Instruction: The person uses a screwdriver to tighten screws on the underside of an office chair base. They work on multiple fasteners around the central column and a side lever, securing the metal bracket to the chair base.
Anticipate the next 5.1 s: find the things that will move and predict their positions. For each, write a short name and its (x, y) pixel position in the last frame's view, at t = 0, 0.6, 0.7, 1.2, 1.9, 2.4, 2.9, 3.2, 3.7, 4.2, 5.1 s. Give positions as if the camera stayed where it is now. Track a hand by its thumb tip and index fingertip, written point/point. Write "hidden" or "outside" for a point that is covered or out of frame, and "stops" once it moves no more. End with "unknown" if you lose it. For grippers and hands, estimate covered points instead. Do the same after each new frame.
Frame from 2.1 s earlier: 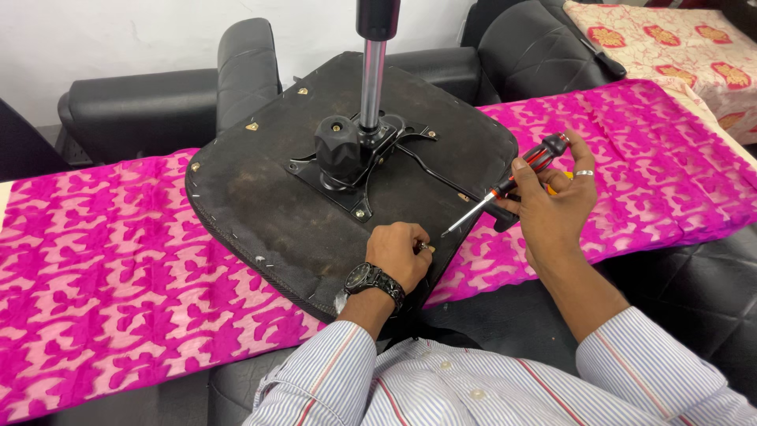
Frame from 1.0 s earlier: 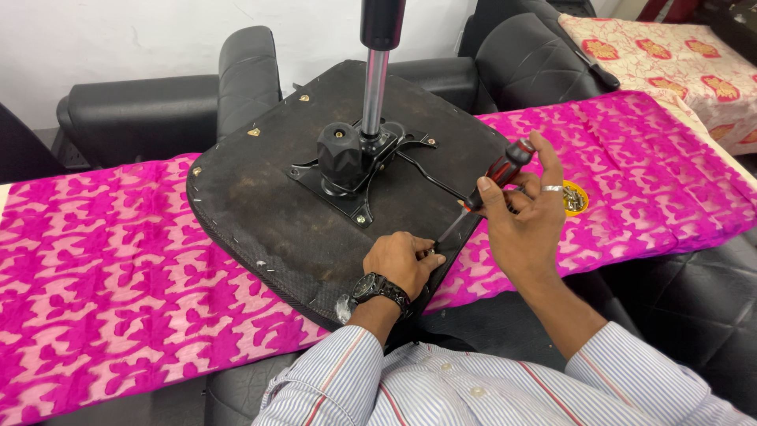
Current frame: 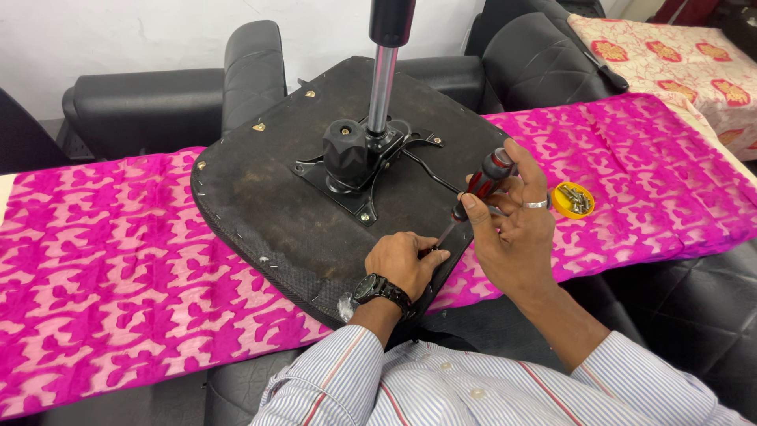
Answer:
red and black screwdriver: (473, 194) (465, 196) (464, 196) (463, 195) (464, 192) (465, 196) (457, 195) (461, 195) (464, 195) (464, 193) (474, 197)
left hand: (445, 254)/(435, 246) (444, 256)/(433, 243) (442, 256)/(433, 245) (440, 256)/(428, 250) (434, 256)/(426, 251) (433, 254)/(428, 237) (432, 254)/(427, 230) stops
right hand: (467, 199)/(511, 143) (454, 205)/(494, 149) (450, 204)/(489, 152) (451, 204)/(483, 155) (457, 193)/(484, 144) (454, 194)/(488, 153) (460, 198)/(473, 153) (451, 189)/(476, 145) (470, 194)/(489, 151) (459, 185)/(485, 143) (473, 183)/(508, 150)

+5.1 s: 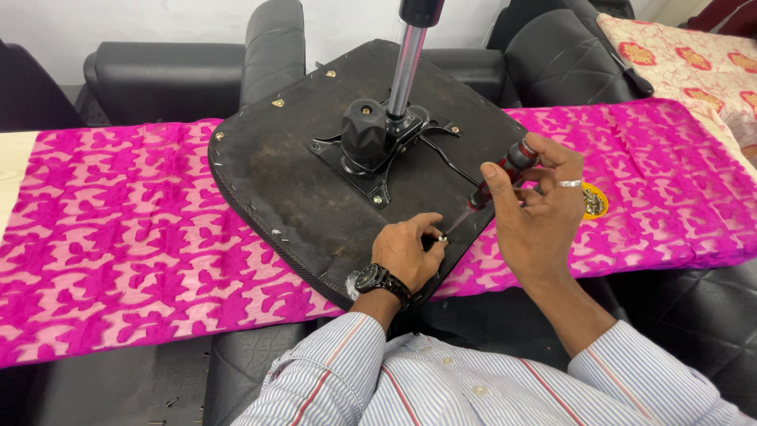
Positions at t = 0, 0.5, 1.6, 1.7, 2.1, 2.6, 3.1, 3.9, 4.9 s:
red and black screwdriver: (490, 187) (485, 189) (478, 187) (479, 187) (481, 186) (482, 186) (479, 185) (482, 184) (474, 185)
right hand: (490, 172)/(528, 141) (488, 178)/(515, 141) (471, 182)/(503, 145) (477, 175)/(503, 139) (477, 182)/(505, 144) (487, 180)/(508, 137) (488, 181)/(507, 137) (481, 179)/(514, 135) (473, 175)/(497, 139)

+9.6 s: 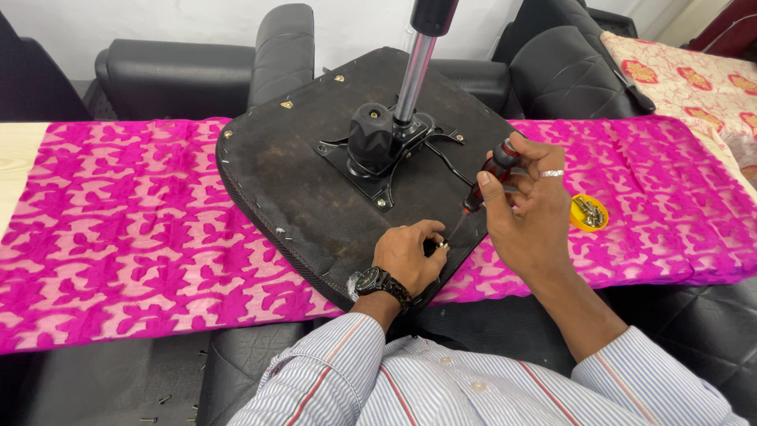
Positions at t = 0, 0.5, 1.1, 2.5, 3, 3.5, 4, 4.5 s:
right hand: (481, 175)/(512, 139) (474, 177)/(503, 136) (469, 178)/(504, 141) (476, 177)/(509, 134) (479, 183)/(516, 130) (480, 177)/(500, 129) stops

